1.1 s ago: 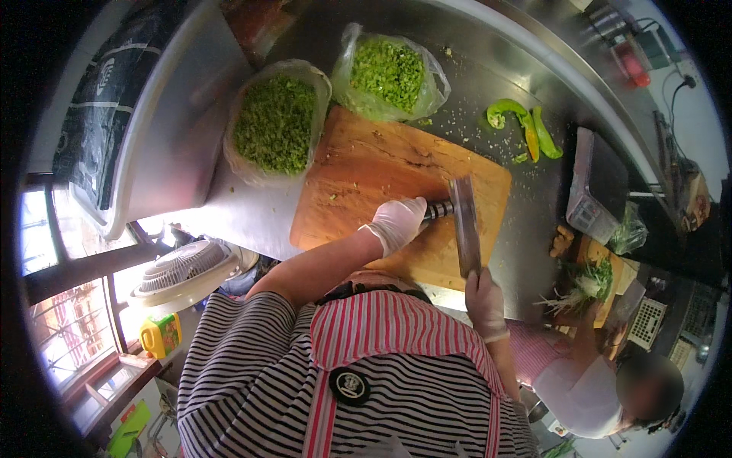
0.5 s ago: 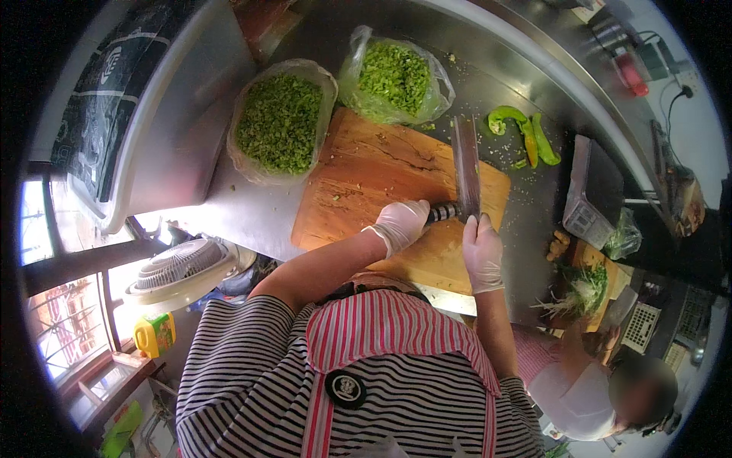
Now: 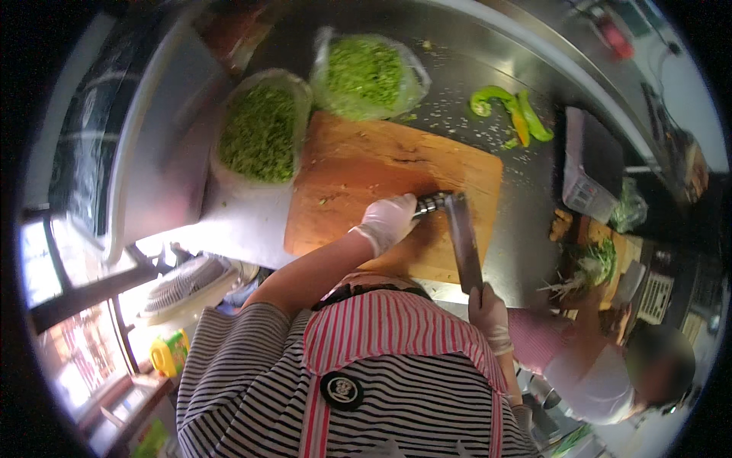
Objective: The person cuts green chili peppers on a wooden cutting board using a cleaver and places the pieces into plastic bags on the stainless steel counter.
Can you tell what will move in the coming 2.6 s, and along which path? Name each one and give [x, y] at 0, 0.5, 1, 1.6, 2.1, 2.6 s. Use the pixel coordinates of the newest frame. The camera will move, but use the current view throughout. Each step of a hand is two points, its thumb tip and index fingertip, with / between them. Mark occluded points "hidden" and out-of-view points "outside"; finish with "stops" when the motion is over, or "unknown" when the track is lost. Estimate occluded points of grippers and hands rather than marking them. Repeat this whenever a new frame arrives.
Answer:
steel cleaver: [464, 244] [521, 268] [529, 271] [515, 248] [478, 224] [463, 222]
black knife sharpener with red tip: [427, 206] [520, 198] [553, 217] stops
green chili pepper: [533, 119] [533, 119] [533, 119] [538, 137] [410, 185] hidden
left hand: [416, 219]/[405, 209] [505, 212]/[496, 197] [552, 208]/[552, 196] [532, 145]/[543, 134] [417, 187]/[402, 165] [427, 175]/[428, 145]
right hand: [473, 289]/[476, 290] [500, 309]/[492, 312] [508, 303]/[502, 308] [499, 283]/[492, 288] [474, 265]/[466, 270] [458, 261]/[455, 268]

